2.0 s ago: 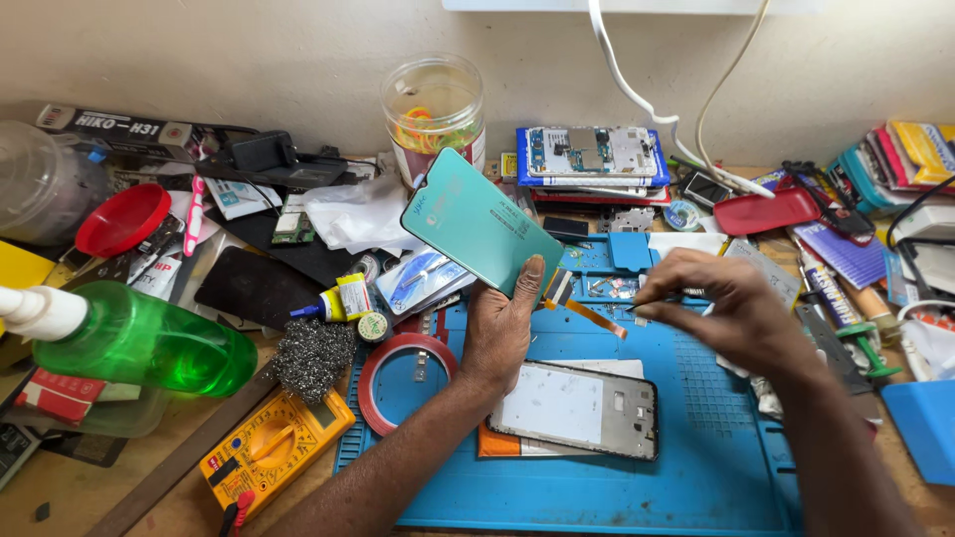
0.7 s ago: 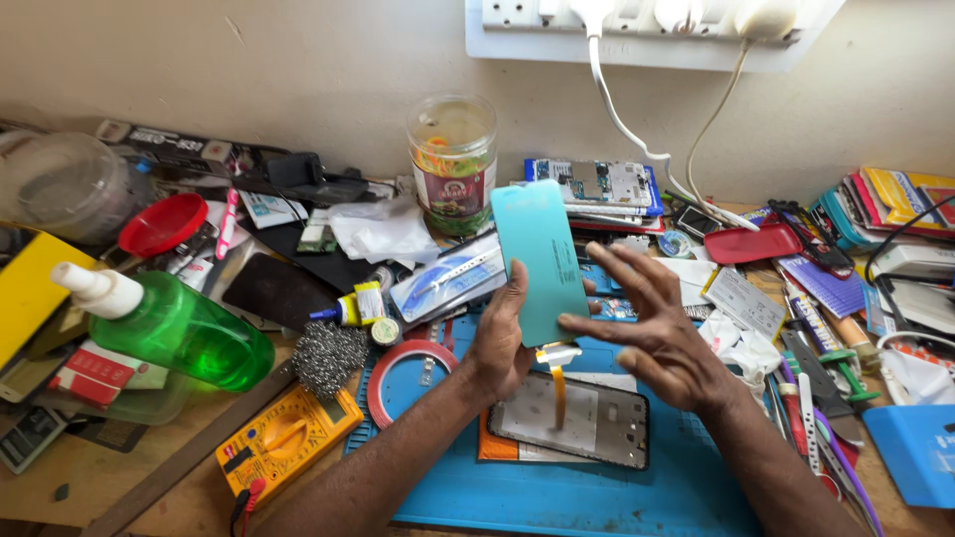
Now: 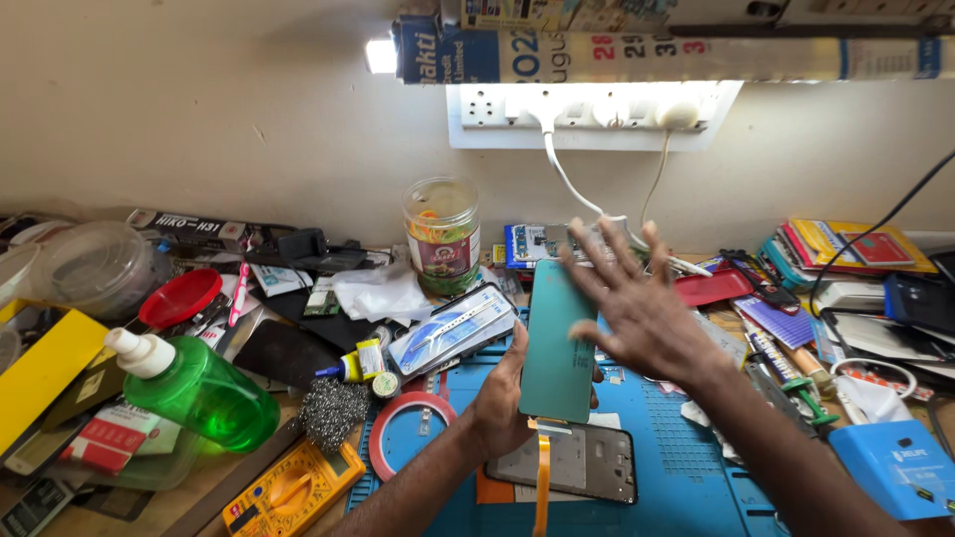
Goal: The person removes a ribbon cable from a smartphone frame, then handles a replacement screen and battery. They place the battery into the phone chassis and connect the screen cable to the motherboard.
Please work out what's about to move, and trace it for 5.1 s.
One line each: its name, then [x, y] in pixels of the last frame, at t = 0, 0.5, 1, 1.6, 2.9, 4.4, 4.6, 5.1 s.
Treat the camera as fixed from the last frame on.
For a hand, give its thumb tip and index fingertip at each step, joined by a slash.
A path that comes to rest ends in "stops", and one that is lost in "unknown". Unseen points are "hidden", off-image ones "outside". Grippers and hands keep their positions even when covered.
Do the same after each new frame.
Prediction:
teal replacement screen with ribbon cable: [560, 340] [543, 321] [535, 315] [550, 310] [558, 311] [556, 296] [575, 349] [603, 402]
left hand: [513, 318]/[593, 347] [499, 317]/[566, 328] [491, 321]/[567, 332] [545, 339]/[552, 314] [561, 354]/[559, 336] [519, 327]/[564, 316] [475, 309]/[570, 319] [580, 383]/[590, 353]
right hand: [560, 347]/[554, 259] [573, 433]/[585, 346] [558, 395]/[581, 320] [585, 368]/[603, 311] [567, 380]/[569, 367] [607, 349]/[616, 311] [638, 317]/[648, 273] [606, 333]/[609, 297]

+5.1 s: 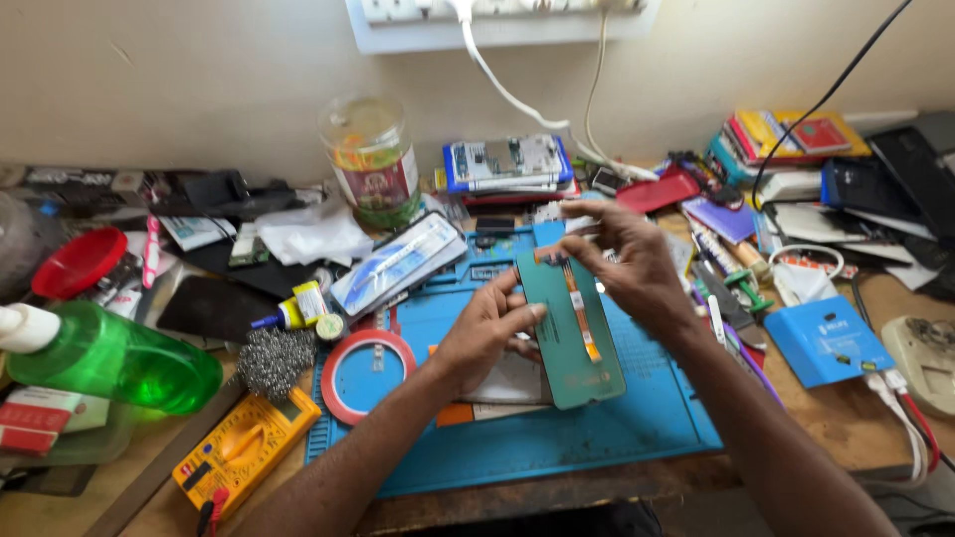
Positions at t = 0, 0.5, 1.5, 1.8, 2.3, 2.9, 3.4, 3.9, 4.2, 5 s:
teal replacement screen with ribbon cable: [569, 325] [567, 330] [565, 345] [562, 346] [558, 344] [557, 343] [554, 337] [564, 344] [548, 371] [543, 374]
left hand: [544, 309]/[552, 278] [543, 304]/[555, 278] [551, 316]/[561, 284] [551, 312]/[560, 286] [552, 310]/[558, 299] [551, 310]/[556, 306] [542, 304]/[550, 286] [550, 313]/[559, 291] [541, 303]/[542, 313] [549, 312]/[542, 314]
right hand: [566, 255]/[566, 216] [592, 344]/[582, 321] [598, 286]/[588, 272] [600, 288]/[585, 272] [595, 299]/[577, 283] [595, 304]/[577, 285] [594, 327]/[571, 298] [581, 272]/[572, 275] [560, 308]/[554, 306] [566, 322]/[557, 314]

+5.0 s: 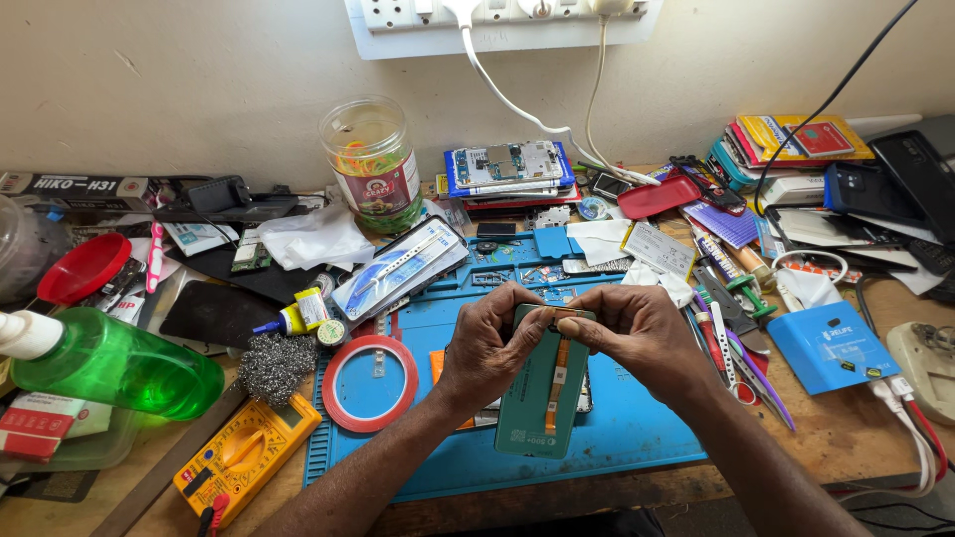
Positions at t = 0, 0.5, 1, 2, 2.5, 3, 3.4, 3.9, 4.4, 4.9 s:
teal replacement screen with ribbon cable: [543, 380] [542, 381] [528, 342] [598, 281] [594, 316] [579, 333] [577, 336] [574, 278] [742, 314] [677, 269]
left hand: [550, 318]/[544, 319] [545, 312]/[541, 315] [517, 276]/[518, 283] [523, 286]/[528, 275] [559, 323]/[564, 308] [550, 322]/[555, 312] [549, 324]/[551, 314] [524, 293]/[533, 282] [534, 364]/[537, 304] [453, 423]/[453, 320]
right hand: [567, 328]/[559, 319] [559, 323]/[553, 313] [549, 370]/[545, 351] [640, 279]/[653, 233] [640, 289]/[640, 254] [661, 287]/[648, 269] [652, 305]/[642, 273] [649, 340]/[641, 264] [743, 357]/[694, 275] [695, 259]/[679, 241]

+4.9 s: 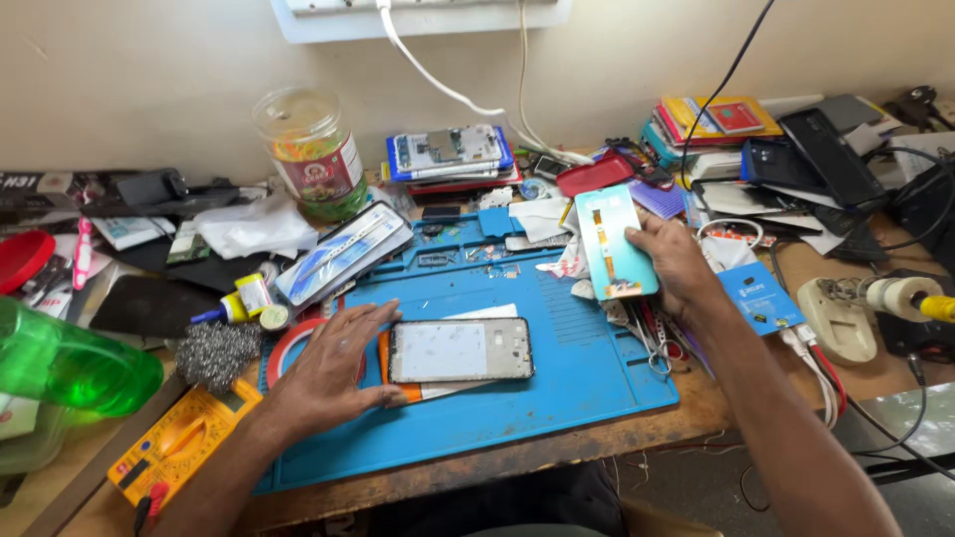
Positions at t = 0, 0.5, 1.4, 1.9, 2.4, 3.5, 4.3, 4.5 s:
smartphone chassis frame: [460, 351] [463, 340] [622, 261] [598, 265] [551, 263] [447, 299] [468, 347] [473, 353]
left hand: [402, 399]/[398, 299] [406, 376]/[401, 278] [551, 325]/[531, 311] [547, 314]/[537, 311] [510, 308]/[516, 289] [327, 311]/[444, 292] [312, 349]/[449, 330] [311, 367]/[451, 337]
right hand: [631, 231]/[617, 216] [560, 325]/[566, 242] [617, 371]/[578, 294] [586, 367]/[587, 277] [539, 366]/[588, 251] [596, 278]/[633, 229] [663, 332]/[667, 317] [663, 326]/[669, 308]

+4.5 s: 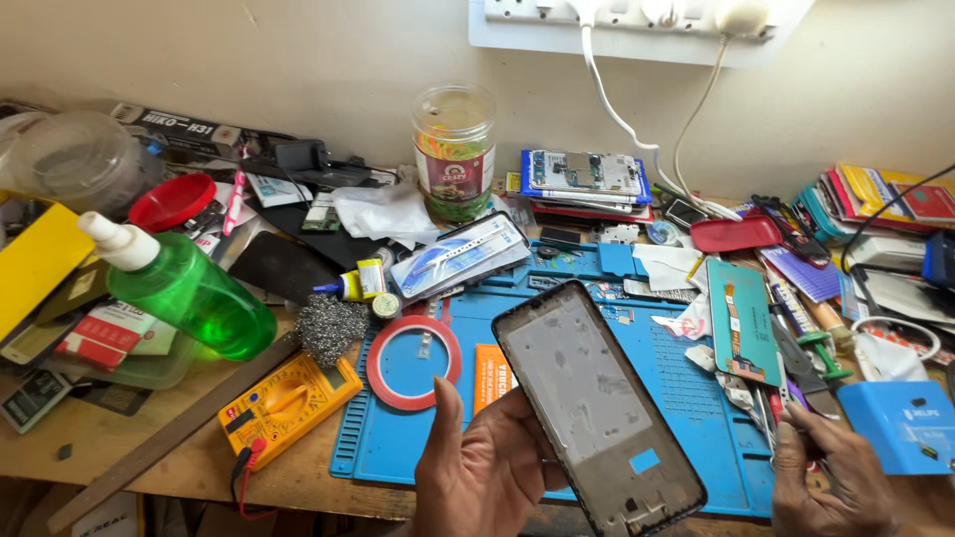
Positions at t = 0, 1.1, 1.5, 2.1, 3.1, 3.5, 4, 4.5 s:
smartphone chassis frame: [598, 410] [544, 373] [542, 371] [541, 370] [540, 370] [541, 372] [541, 372] [541, 360]
left hand: [437, 378]/[576, 385] [444, 365]/[539, 358] [444, 362]/[537, 357] [446, 364]/[539, 359] [448, 364]/[536, 359] [448, 365]/[537, 361] [453, 365]/[538, 355] [452, 365]/[529, 344]
right hand: [783, 429]/[794, 411] [614, 492]/[605, 426] [610, 499]/[600, 429] [601, 511]/[588, 437] [631, 490]/[607, 421] [626, 494]/[603, 425] [753, 367]/[814, 324] [738, 341]/[794, 321]

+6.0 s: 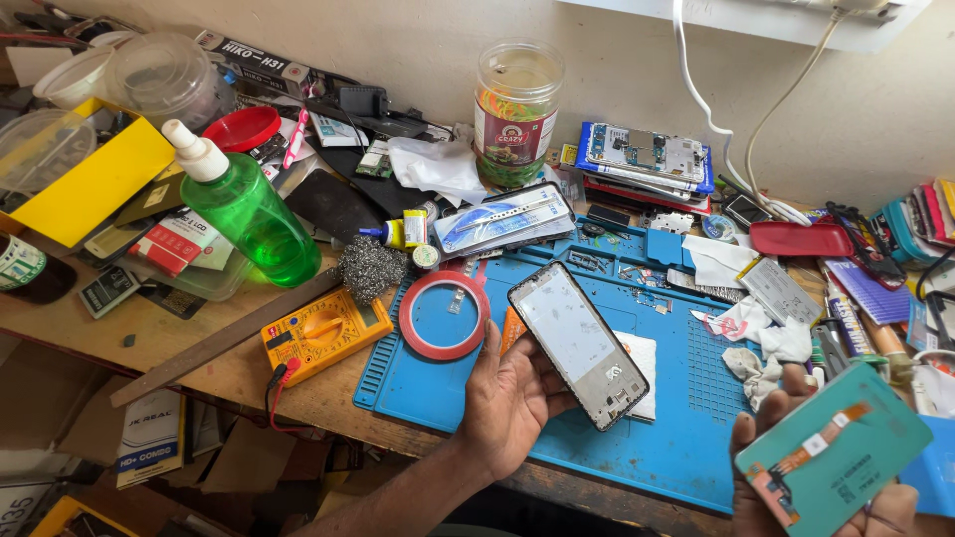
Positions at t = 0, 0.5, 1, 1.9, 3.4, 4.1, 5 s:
teal replacement screen with ribbon cable: [833, 452] [734, 364] [762, 352] [641, 386] [654, 385] stops
smartphone chassis frame: [577, 345] [575, 342] [582, 350] [552, 360] [592, 367] [602, 383] [603, 387]
metal tweezers: hidden hidden hidden hidden [831, 401] [773, 328] [686, 339]
left hand: [484, 325]/[568, 329] [482, 325]/[566, 329] [486, 331]/[573, 335] [452, 337]/[539, 336] [501, 338]/[583, 345] [513, 357]/[594, 367] [519, 364]/[596, 375]
right hand: [890, 455]/[850, 385] [709, 399]/[776, 307] [776, 361]/[755, 289] [672, 374]/[677, 351] [820, 434]/[832, 399] [707, 340]/[714, 322] [630, 326]/[641, 317]

